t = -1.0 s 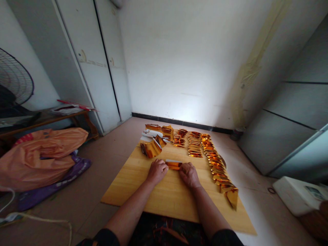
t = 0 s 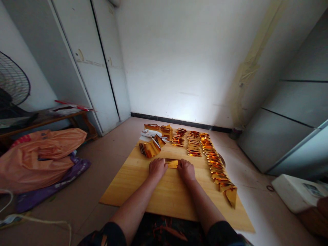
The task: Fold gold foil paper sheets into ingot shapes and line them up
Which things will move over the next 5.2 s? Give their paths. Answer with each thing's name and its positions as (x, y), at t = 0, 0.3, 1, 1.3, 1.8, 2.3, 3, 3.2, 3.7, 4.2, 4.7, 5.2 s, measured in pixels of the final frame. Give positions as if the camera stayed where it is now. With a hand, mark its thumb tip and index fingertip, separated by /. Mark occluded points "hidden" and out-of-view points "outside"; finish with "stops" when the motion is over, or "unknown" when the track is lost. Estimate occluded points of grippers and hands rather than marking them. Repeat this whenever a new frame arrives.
gold foil paper sheet: (172, 163) (172, 164) (172, 163) (173, 163) (173, 164) (173, 165) (174, 166) (174, 167) (174, 167) (173, 169) (173, 171) (174, 171)
left hand: (166, 164)/(164, 165) (165, 164)/(164, 164) (168, 165)/(167, 165) (169, 166)/(167, 165) (164, 166)/(167, 165) (165, 168)/(168, 166) (167, 171)/(167, 170) (167, 171)/(168, 164) (167, 171)/(168, 164) (164, 173)/(169, 171) (165, 180)/(169, 173) (171, 172)/(172, 173)
right hand: (181, 165)/(180, 166) (181, 165)/(180, 165) (174, 166)/(177, 166) (175, 167)/(178, 167) (181, 166)/(178, 166) (181, 167)/(178, 166) (182, 172)/(182, 161) (182, 172)/(180, 163) (179, 172)/(179, 170) (183, 173)/(178, 172) (183, 175)/(178, 174) (181, 173)/(177, 166)

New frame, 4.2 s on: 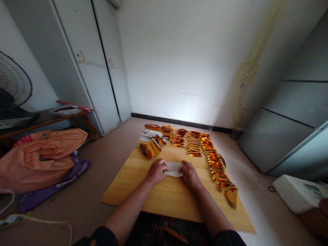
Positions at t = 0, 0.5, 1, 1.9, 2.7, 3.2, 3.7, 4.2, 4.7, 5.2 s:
left hand: (165, 173)/(169, 171) (165, 180)/(170, 173) (172, 172)/(172, 173) (172, 174)/(174, 174) (173, 174)/(172, 175) (171, 182)/(173, 176) (169, 172)/(170, 175) (171, 178)/(172, 175) (170, 176)/(171, 177) (170, 179)/(172, 177)
right hand: (183, 173)/(179, 172) (183, 175)/(178, 174) (181, 173)/(177, 167) (180, 166)/(177, 162) (179, 174)/(175, 173) (179, 181)/(177, 176) (175, 176)/(175, 176) (176, 176)/(175, 177) (179, 175)/(178, 178) (178, 173)/(179, 175)

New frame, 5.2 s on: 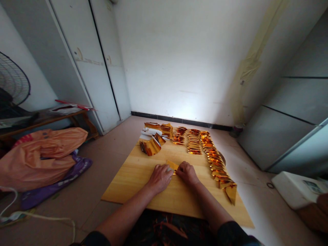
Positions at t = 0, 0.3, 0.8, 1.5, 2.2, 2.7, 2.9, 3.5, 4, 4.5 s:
left hand: (170, 177)/(172, 175) (169, 177)/(172, 175) (170, 178)/(175, 175) (172, 170)/(171, 171) (169, 174)/(172, 175) (170, 175)/(172, 175) (170, 173)/(171, 175) (167, 175)/(170, 177) stops
right hand: (178, 170)/(179, 173) (178, 170)/(179, 172) (179, 171)/(178, 171) (179, 175)/(175, 175) (175, 177)/(173, 176) (174, 173)/(172, 174) (174, 173)/(172, 173) (174, 170)/(175, 172) (175, 169)/(176, 171) (175, 169)/(175, 170)

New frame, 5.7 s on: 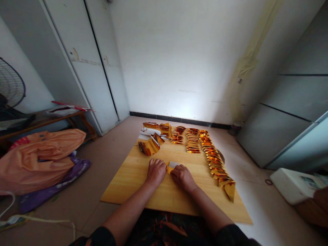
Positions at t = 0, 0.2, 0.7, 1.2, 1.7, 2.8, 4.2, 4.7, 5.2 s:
left hand: (165, 167)/(166, 169) (166, 167)/(166, 171) (168, 174)/(167, 173) (169, 172)/(168, 173) (168, 176)/(169, 175) (169, 176)/(173, 173) (161, 170)/(165, 170) (164, 175)/(166, 169) (164, 175)/(165, 172)
right hand: (173, 174)/(172, 177) (173, 174)/(172, 177) (174, 173)/(174, 175) (176, 172)/(175, 174) (177, 169)/(177, 171) (177, 168)/(177, 167) (170, 178)/(168, 174) (170, 173)/(165, 175) (168, 173)/(164, 174)

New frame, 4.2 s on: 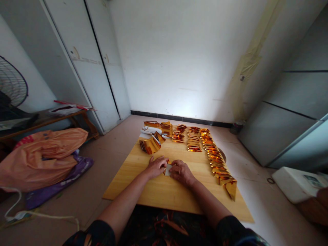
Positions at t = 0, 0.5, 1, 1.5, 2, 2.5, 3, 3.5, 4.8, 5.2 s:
gold foil paper sheet: (168, 169) (167, 169) (167, 168) (167, 168) (167, 168) (168, 166) (169, 166) (169, 165) (169, 163) (169, 161)
left hand: (162, 169)/(166, 169) (165, 173)/(167, 168) (165, 173)/(166, 170) (164, 172)/(168, 165) (165, 170)/(167, 167) (165, 170)/(167, 168) (167, 167)/(168, 160) (162, 169)/(166, 166) stops
right hand: (171, 176)/(169, 172) (171, 171)/(166, 173) (169, 171)/(165, 172) (168, 168)/(168, 171) (170, 169)/(169, 167) (173, 169)/(171, 167) (170, 173)/(169, 175) (171, 170)/(173, 172) (173, 166)/(173, 169) (174, 164)/(173, 166)

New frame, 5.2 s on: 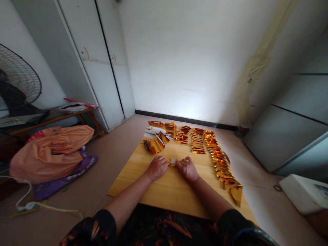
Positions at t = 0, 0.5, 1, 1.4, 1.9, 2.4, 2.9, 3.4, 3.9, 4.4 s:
left hand: (167, 165)/(169, 166) (166, 165)/(169, 166) (167, 160)/(169, 159) (168, 160)/(168, 159) (168, 160)/(167, 160) (170, 161)/(172, 163) stops
right hand: (178, 165)/(176, 167) (177, 165)/(176, 167) (179, 161)/(178, 162) (179, 162)/(178, 162) (179, 162)/(178, 162) (181, 162)/(179, 163) (179, 161)/(177, 163) (171, 161)/(178, 159) (180, 163)/(179, 162) (180, 161)/(182, 160)

